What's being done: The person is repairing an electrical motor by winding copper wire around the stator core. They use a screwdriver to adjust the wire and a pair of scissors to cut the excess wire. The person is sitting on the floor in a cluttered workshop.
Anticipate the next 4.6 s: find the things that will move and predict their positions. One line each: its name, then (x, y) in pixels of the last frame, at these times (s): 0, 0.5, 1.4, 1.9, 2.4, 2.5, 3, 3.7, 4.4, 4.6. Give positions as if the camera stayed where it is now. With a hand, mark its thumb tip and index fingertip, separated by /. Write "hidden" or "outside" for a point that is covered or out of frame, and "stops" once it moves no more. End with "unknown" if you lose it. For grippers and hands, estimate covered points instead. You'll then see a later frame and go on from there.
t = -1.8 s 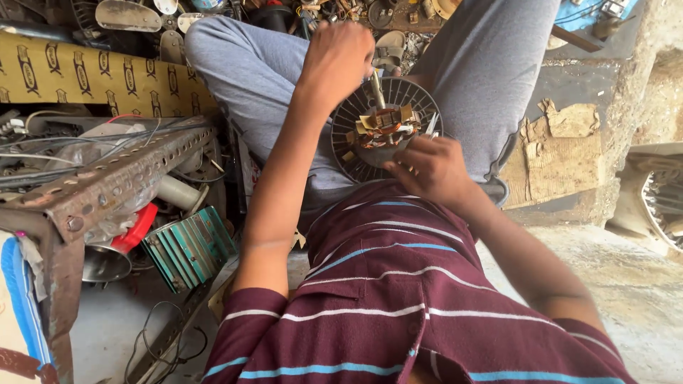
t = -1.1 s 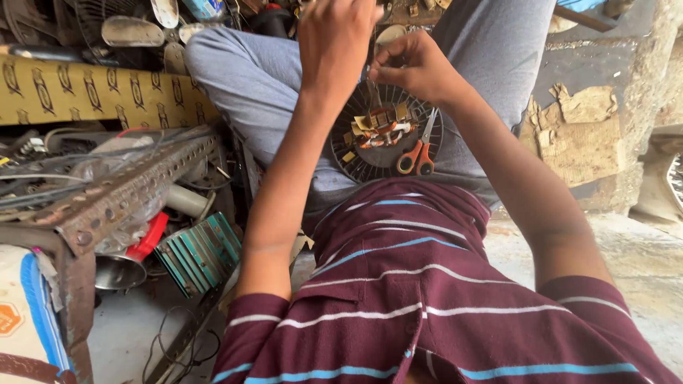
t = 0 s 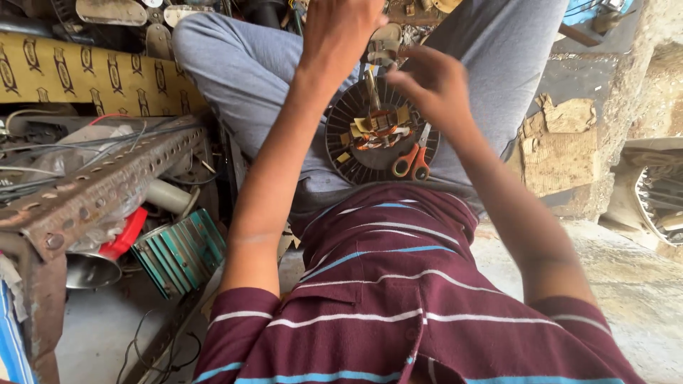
motor stator with metal shaft: (380, 127) (380, 127) (380, 127) (386, 113) (387, 122) (388, 122) (380, 117) (383, 120) (400, 124) (381, 132)
thin copper wire: (374, 85) (396, 120) (392, 114) hidden hidden hidden hidden hidden hidden hidden
left hand: (387, 16)/(372, 11) (401, 179)/(390, 175) (396, 176)/(390, 161) (365, 128)/(351, 134) (389, 64)/(379, 61) (385, 63)/(375, 62) (374, 59)/(363, 67) (370, 56)/(359, 61) (371, 66)/(364, 66) (345, 81)/(341, 81)
right hand: (396, 83)/(404, 71) (407, 97)/(403, 90) (397, 87)/(399, 84) (387, 161)/(386, 135) (391, 139)/(395, 131) (388, 136)/(396, 128) (379, 129)/(387, 126) (383, 129)/(388, 122) (386, 136)/(392, 126) (366, 164)/(370, 141)

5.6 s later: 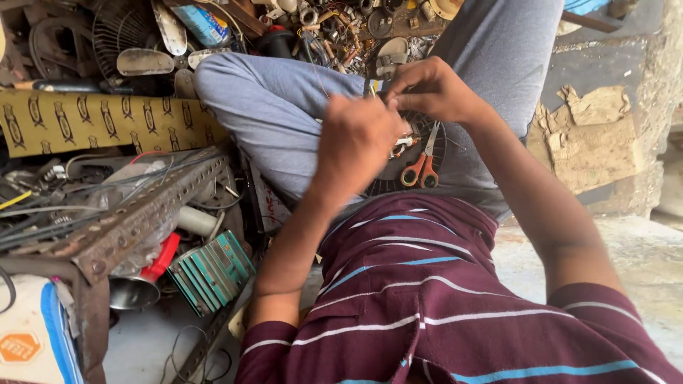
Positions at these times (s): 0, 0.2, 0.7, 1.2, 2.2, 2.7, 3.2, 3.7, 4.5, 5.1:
motor stator with metal shaft: (403, 139) (403, 139) (392, 148) (400, 161) (400, 161) (396, 150) (391, 138) (388, 142) (387, 136) (383, 138)
thin copper wire: (384, 107) (392, 129) (388, 132) (384, 134) hidden hidden hidden hidden hidden (394, 138)
left hand: (398, 123)/(392, 131) (399, 174)/(394, 178) (374, 129)/(365, 129) (390, 67)/(381, 66) (381, 93)/(369, 88) (397, 144)/(395, 145) (369, 120)/(357, 125) (388, 72)/(383, 77) (363, 106)/(361, 99) (400, 193)/(389, 192)
right hand: (390, 106)/(384, 101) (403, 94)/(401, 90) (397, 180)/(391, 159) (387, 120)/(387, 115) (397, 177)/(405, 165) (396, 109)/(386, 103) (393, 176)/(386, 149) (379, 89)/(379, 80) (396, 173)/(392, 153) (398, 110)/(392, 103)

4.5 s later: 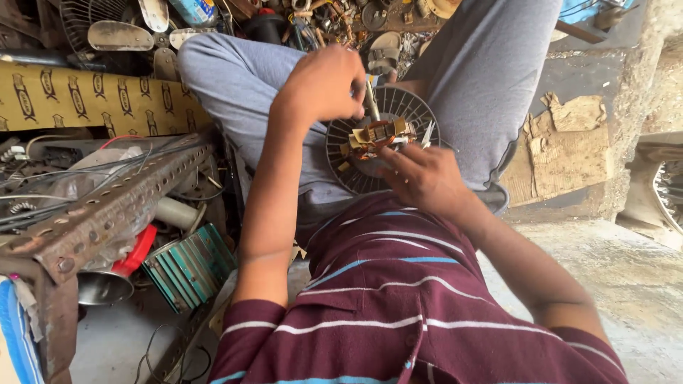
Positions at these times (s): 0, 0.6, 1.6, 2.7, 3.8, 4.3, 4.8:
thin copper wire: hidden (388, 139) hidden hidden (371, 114) (321, 142) (374, 107)
left hand: (357, 104)/(355, 97) (392, 195)/(381, 194) (370, 114)/(369, 106) (385, 125)/(370, 111) unknown
right hand: (388, 175)/(386, 153) (393, 110)/(388, 102) (391, 153)/(380, 145) (383, 145)/(388, 140) (373, 96)/(373, 85) (403, 125)/(401, 125) (389, 167)/(395, 155)

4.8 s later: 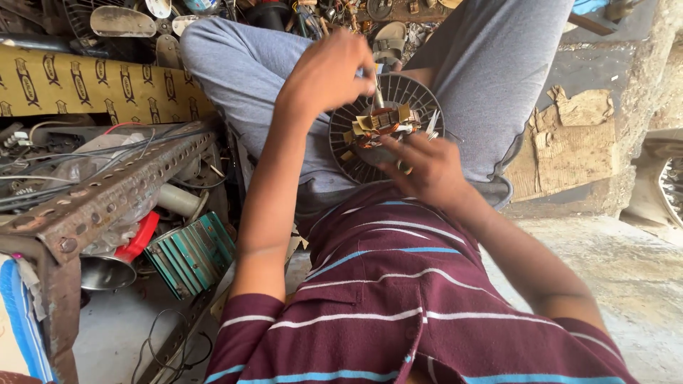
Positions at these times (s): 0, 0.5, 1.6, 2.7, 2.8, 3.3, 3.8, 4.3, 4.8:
thin copper wire: (378, 94) (394, 109) hidden hidden hidden hidden hidden hidden hidden
left hand: (370, 84)/(367, 77) (392, 152)/(387, 159) (396, 120)/(389, 121) (400, 51)/(395, 49) (386, 125)/(384, 121) (361, 123)/(350, 129) (400, 26)/(389, 32) (380, 171)/(368, 171) (372, 103)/(368, 96)
right hand: (392, 156)/(399, 142) (405, 90)/(399, 84) (394, 88)/(389, 81) (391, 77)/(389, 65) (399, 85)/(401, 79) (389, 163)/(387, 137) (381, 81)/(373, 70) (406, 153)/(401, 138) (396, 156)/(409, 136)

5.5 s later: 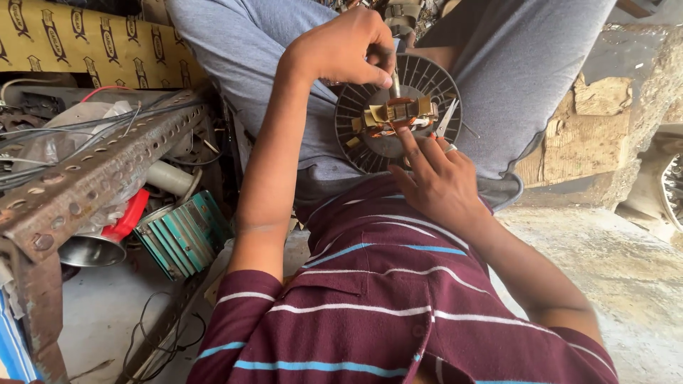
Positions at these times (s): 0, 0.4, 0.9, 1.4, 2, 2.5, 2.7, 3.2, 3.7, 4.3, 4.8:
motor stator with metal shaft: (399, 114) (397, 116) (398, 110) (398, 112) (396, 116) (396, 116) (398, 113) (400, 120) (393, 115) (385, 135) (385, 135)
thin copper wire: hidden (384, 90) hidden hidden hidden hidden (321, 90) (354, 92) (381, 95) (376, 87) (403, 91)
left hand: (383, 80)/(383, 71) (380, 70)/(371, 57) (384, 109)/(396, 72) (372, 101)/(391, 71) (385, 93)/(379, 91) (379, 118)/(364, 108) (376, 140)/(368, 134) (381, 113)/(363, 108) (389, 75)/(373, 64) (383, 31)/(370, 27) (417, 133)/(411, 120)
right hand: (393, 168)/(400, 125) (407, 140)/(413, 130) (395, 130)/(402, 122) (399, 132)/(397, 124) (428, 128)/(434, 129) (418, 130)/(421, 124) (399, 136)/(403, 112) (393, 166)/(400, 131) (391, 170)/(395, 132) (381, 81)/(380, 75) (398, 90)/(390, 79)

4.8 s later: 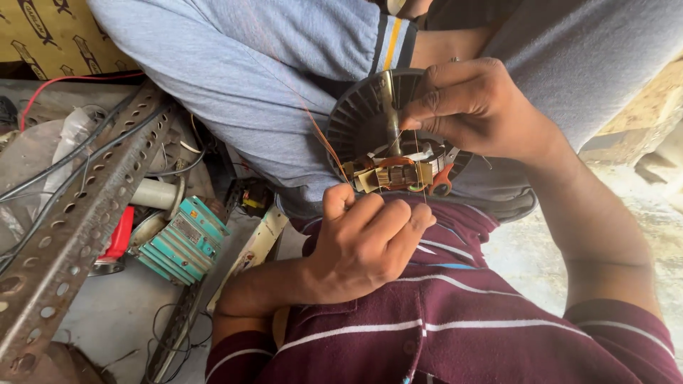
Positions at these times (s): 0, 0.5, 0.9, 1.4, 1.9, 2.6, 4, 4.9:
motor stator with metal shaft: (395, 173) (395, 173) (395, 173) (395, 173) (395, 173) (399, 173) (413, 164) (407, 202)
thin copper wire: (419, 165) (420, 163) (422, 159) (428, 151) (403, 109) (401, 94) hidden hidden
left hand: (432, 218)/(427, 203) (422, 215)/(424, 198) (406, 214)/(416, 204) (418, 215)/(428, 205) (322, 80)/(288, 40) (426, 210)/(369, 144) (426, 189)/(382, 161) (283, 201)/(212, 115)
right hand: (416, 129)/(405, 119) (417, 131)/(408, 124) (420, 120)/(411, 115) (421, 115)/(412, 108) (413, 107)/(410, 98) (451, 156)/(440, 126) (467, 172)/(460, 149) (469, 251)/(485, 225)

